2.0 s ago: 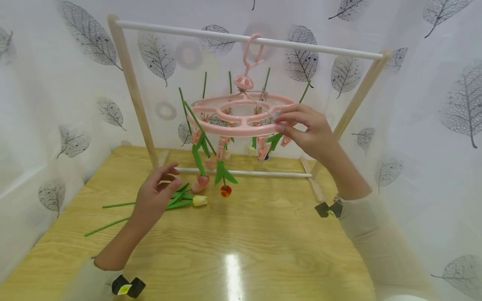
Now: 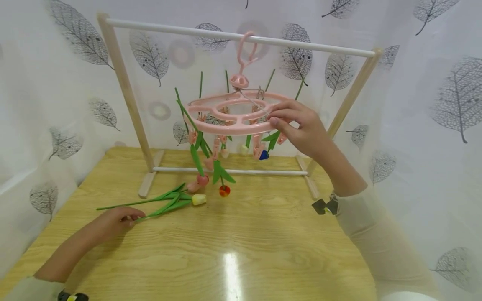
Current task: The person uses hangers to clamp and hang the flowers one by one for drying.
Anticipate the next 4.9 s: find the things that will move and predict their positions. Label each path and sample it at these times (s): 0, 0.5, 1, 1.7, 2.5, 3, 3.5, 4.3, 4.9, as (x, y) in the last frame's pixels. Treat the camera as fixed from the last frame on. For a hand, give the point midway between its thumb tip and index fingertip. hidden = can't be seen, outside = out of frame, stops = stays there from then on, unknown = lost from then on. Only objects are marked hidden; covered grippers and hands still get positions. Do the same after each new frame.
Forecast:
yellow tulip: (157, 213) (172, 220) (207, 223) (240, 194) (250, 189) (249, 190) (243, 188) (247, 183) (246, 181)
left hand: (138, 222) (163, 226) (198, 228) (234, 200) (239, 198) (226, 189) (219, 164) (242, 175) (248, 180)
right hand: (270, 122) (270, 121) (271, 118) (265, 167) (238, 189) (244, 188) (241, 185) (249, 174) (248, 173)

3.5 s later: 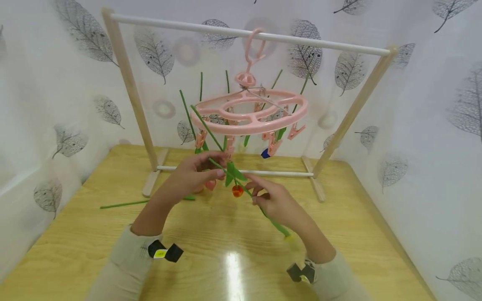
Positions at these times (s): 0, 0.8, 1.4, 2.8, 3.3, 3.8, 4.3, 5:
yellow tulip: (252, 196) (255, 189) (255, 188) (249, 187) (249, 188) (247, 188) (241, 178) (239, 174)
left hand: (225, 166) (248, 177) (255, 182) (251, 180) (252, 181) (250, 177) (241, 167) (239, 165)
right hand: (247, 187) (255, 176) (255, 175) (308, 117) (297, 109) (290, 119) (276, 123) (249, 127)

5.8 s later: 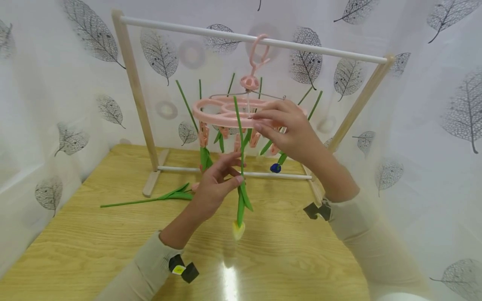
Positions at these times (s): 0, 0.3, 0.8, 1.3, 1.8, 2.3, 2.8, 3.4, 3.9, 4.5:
yellow tulip: (242, 174) (242, 175) (240, 172) (239, 171) (233, 168) (228, 162) (225, 162) (228, 161) stops
left hand: (242, 166) (242, 167) (241, 166) (238, 164) (235, 162) (230, 157) stops
right hand: (254, 125) (258, 122) (277, 118) (253, 143) (246, 145) (246, 145) (242, 145) (240, 143) stops

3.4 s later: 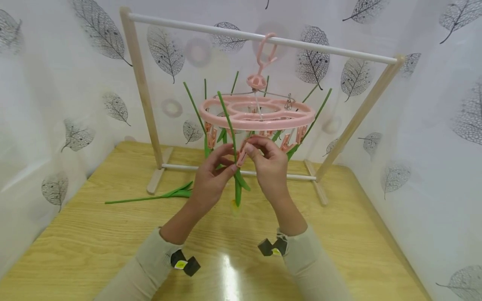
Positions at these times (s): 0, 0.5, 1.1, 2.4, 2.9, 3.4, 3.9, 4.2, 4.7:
left hand: (235, 156) (236, 156) (235, 155) (237, 159) (235, 158) (217, 167) (176, 179) (158, 185) (152, 196)
right hand: (246, 143) (245, 143) (245, 141) (294, 127) (302, 113) (294, 125) (295, 130) stops

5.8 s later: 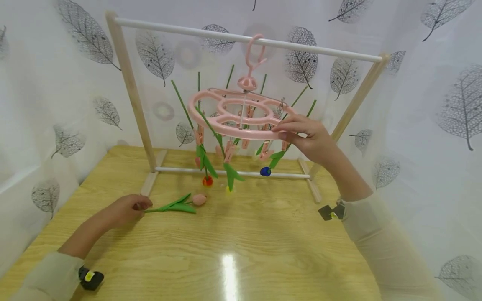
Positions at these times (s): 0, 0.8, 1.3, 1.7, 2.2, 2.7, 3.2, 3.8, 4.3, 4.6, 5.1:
pale pink tulip: (158, 209) (160, 213) (182, 221) (207, 231) (231, 221) (244, 198) (250, 189) (245, 187) (247, 188) (246, 183) (238, 189)
left hand: (147, 211) (152, 216) (175, 223) (203, 232) (225, 222) (235, 201) (245, 193) (240, 195) (230, 192) (222, 180) (221, 157)
right hand: (278, 135) (278, 135) (276, 133) (275, 132) (278, 129) (288, 119) (260, 169) (237, 185) (246, 185) (246, 185) (233, 189)

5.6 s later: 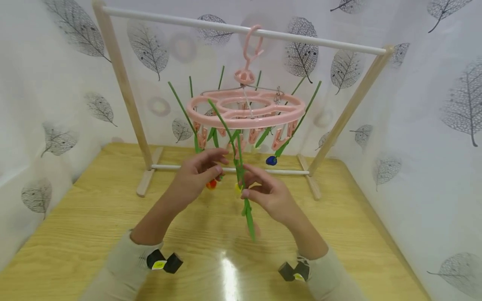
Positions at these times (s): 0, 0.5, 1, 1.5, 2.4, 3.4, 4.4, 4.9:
pink round clip hanger: (246, 108) (246, 108) (246, 108) (246, 108) (246, 108) (242, 109) (236, 109) (237, 110)
pale pink tulip: (244, 188) (253, 184) (251, 186) (252, 189) (250, 187) (244, 182) (221, 160) (214, 155)
left hand: (225, 160) (246, 175) (251, 180) (255, 185) (253, 185) (247, 177) (222, 156) (214, 153)
right hand: (242, 180) (253, 168) (255, 166) (268, 157) (293, 140) (293, 122) (267, 129) (249, 130)

